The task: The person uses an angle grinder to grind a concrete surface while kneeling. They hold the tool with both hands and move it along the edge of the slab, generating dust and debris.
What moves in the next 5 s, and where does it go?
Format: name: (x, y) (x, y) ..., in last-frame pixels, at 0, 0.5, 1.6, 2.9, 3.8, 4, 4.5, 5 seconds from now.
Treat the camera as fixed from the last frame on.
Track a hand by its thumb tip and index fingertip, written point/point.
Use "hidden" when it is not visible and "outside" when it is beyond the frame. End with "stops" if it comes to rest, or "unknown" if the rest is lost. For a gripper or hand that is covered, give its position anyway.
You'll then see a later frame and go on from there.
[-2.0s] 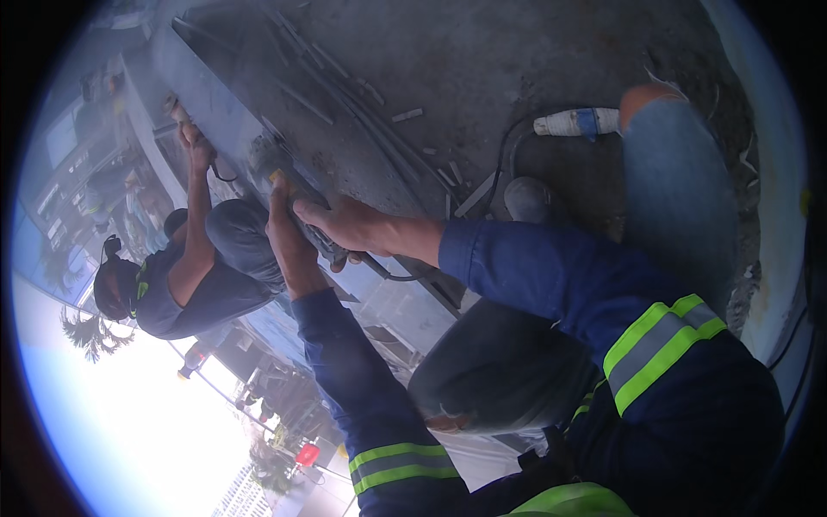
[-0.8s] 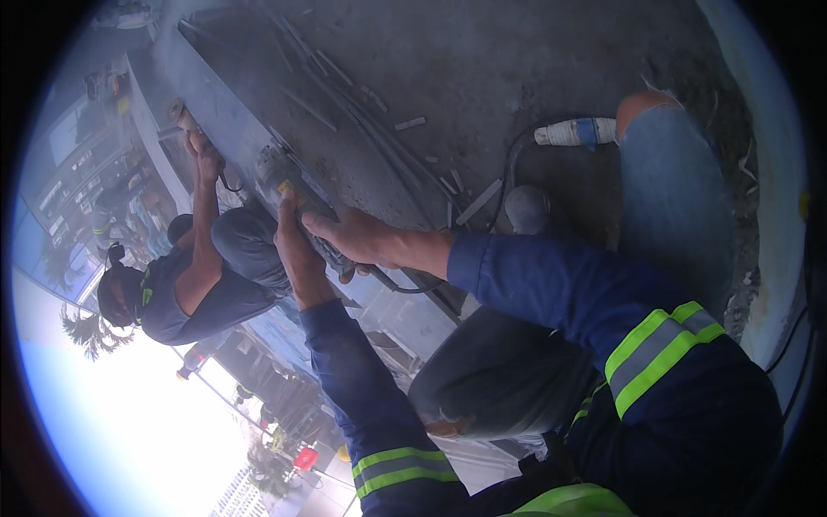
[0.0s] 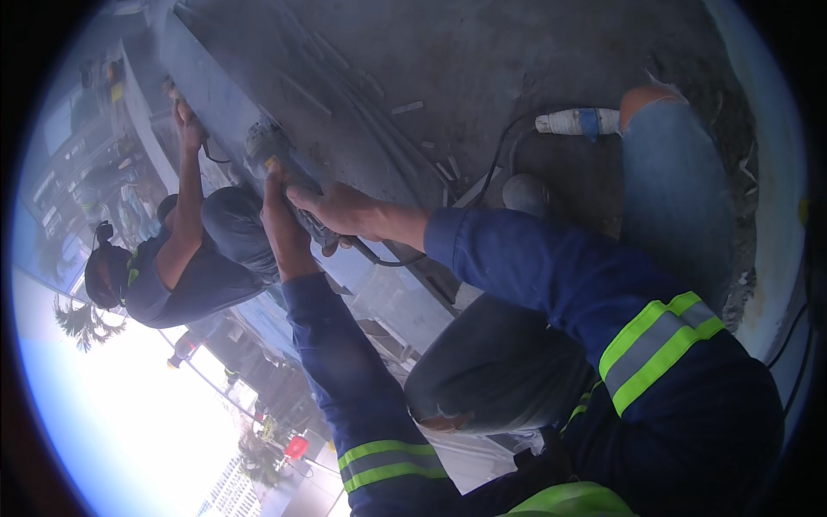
right hand: (291, 194)/(309, 213) (292, 194)/(309, 217) (302, 202)/(316, 219) (297, 195)/(312, 216) (306, 203)/(320, 224) stops

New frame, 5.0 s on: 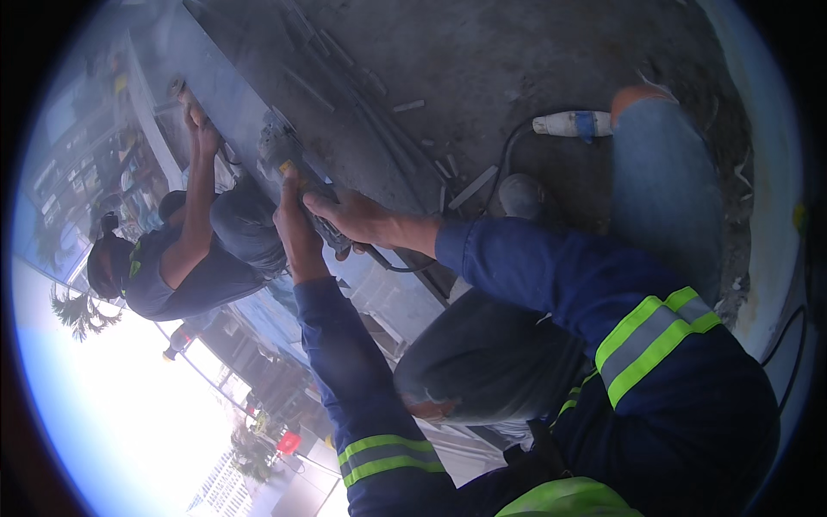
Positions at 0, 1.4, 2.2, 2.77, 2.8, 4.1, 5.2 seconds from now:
gray corded angle grinder: (301, 185) (303, 187) (303, 186) (308, 195) (306, 192) (462, 241) (462, 225)
left hand: (286, 174)/(305, 174) (286, 171)/(306, 171) (286, 170)/(307, 171) (292, 180)/(309, 178) (292, 180)/(309, 179) (459, 227)/(461, 243) (457, 208)/(460, 224)
right hand: (308, 200)/(318, 217) (308, 197)/(319, 219) (308, 196)/(319, 218) (312, 208)/(324, 223) (310, 209)/(323, 222) (472, 245)/(477, 269) (467, 222)/(474, 246)

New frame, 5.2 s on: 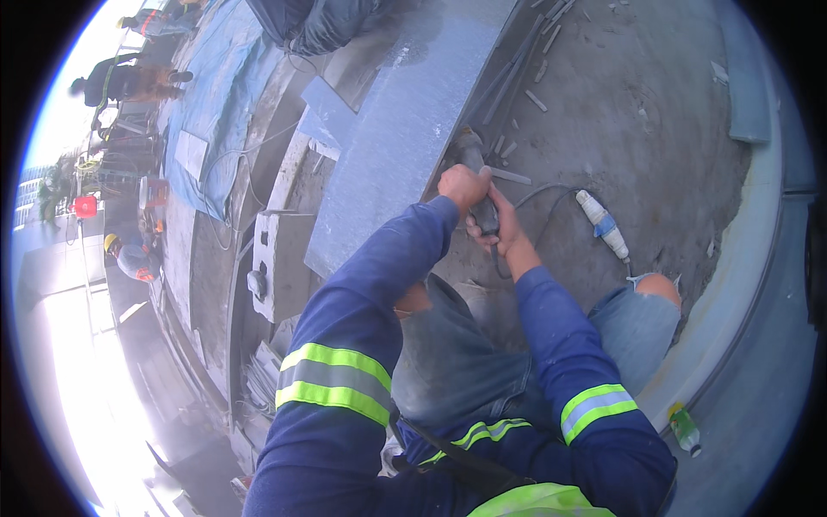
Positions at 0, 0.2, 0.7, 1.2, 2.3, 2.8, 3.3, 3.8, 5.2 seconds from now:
gray corded angle grinder: (477, 181) (480, 186) (481, 178) (475, 180) (594, 131) (570, 87) (510, 49) (497, 6) (480, 23)
left hand: (487, 169)/(464, 183) (491, 178)/(471, 193) (495, 171)/(468, 185) (486, 170)/(465, 186) (248, 480)/(170, 489) (201, 271)/(181, 165) (513, 36)/(500, 58) outside/(496, 6) (488, 5)/(488, 22)
right hand: (490, 180)/(469, 199) (494, 189)/(472, 209) (499, 183)/(475, 202) (491, 180)/(468, 204) (588, 144)/(579, 158) (560, 95)/(552, 109) (514, 60)/(491, 74) (502, 6)/(480, 31) (487, 20)/(466, 47)

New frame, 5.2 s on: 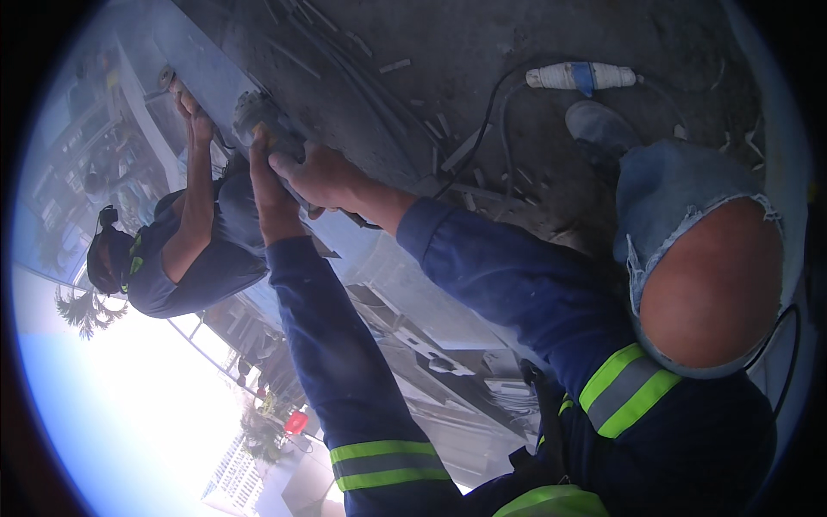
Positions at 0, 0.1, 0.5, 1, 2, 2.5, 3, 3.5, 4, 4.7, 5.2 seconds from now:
gray corded angle grinder: (278, 145) (279, 146) (288, 156) (285, 151) (291, 156) (293, 158) (291, 155) (289, 152) (289, 154) (291, 154) (299, 161)
left hand: (257, 133)/(280, 121) (258, 134)/(281, 123) (268, 142)/(290, 129) (267, 134)/(288, 130) (272, 142)/(292, 134) (274, 145)/(292, 138) (272, 140)/(292, 134) (270, 134)/(287, 131) (271, 134)/(288, 132) (274, 137)/(293, 135) (281, 143)/(299, 142)
right hand: (271, 160)/(307, 157) (274, 162)/(309, 160) (289, 174)/(320, 167) (283, 166)/(302, 172) (291, 169)/(311, 176) (293, 173)/(311, 185) (291, 168)/(310, 184) (286, 164)/(305, 183) (286, 164)/(305, 187) (290, 166)/(307, 186) (301, 172)/(314, 190)

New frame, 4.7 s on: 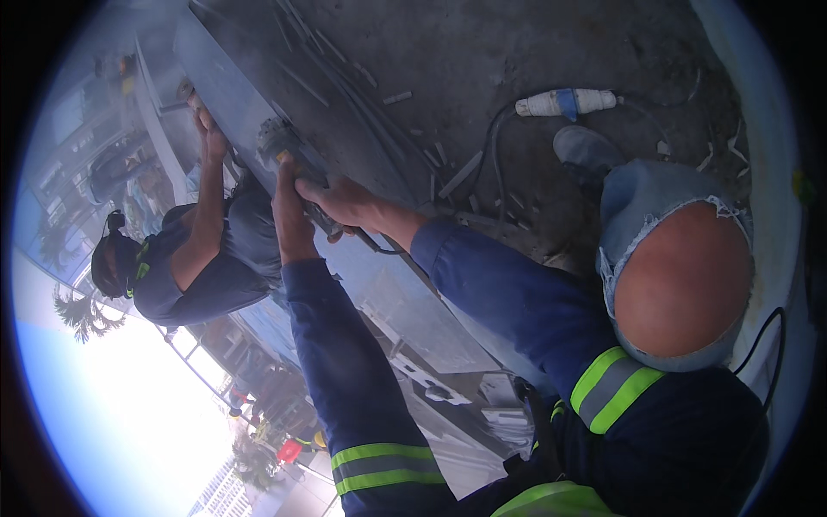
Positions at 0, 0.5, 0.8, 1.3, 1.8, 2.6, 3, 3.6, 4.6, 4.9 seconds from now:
right hand: (297, 183)/(311, 205) (307, 189)/(318, 208) (303, 188)/(314, 207) (301, 189)/(314, 213) (305, 192)/(315, 218) (309, 198)/(324, 216) (305, 194)/(318, 216) (305, 195)/(316, 213) (301, 189)/(313, 204) (307, 197)/(316, 206)

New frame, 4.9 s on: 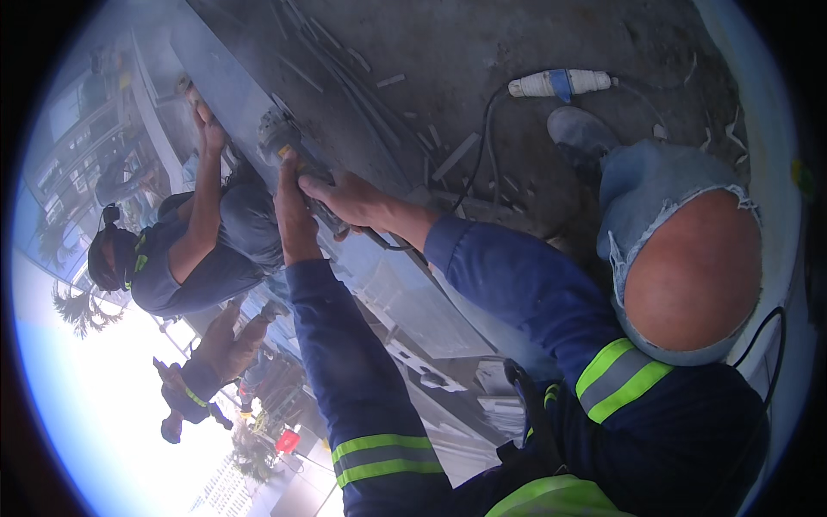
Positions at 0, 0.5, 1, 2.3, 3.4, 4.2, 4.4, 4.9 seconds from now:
right hand: (300, 178)/(310, 189) (303, 186)/(315, 195) (291, 167)/(311, 183) (298, 171)/(312, 195) (303, 178)/(316, 201) stops

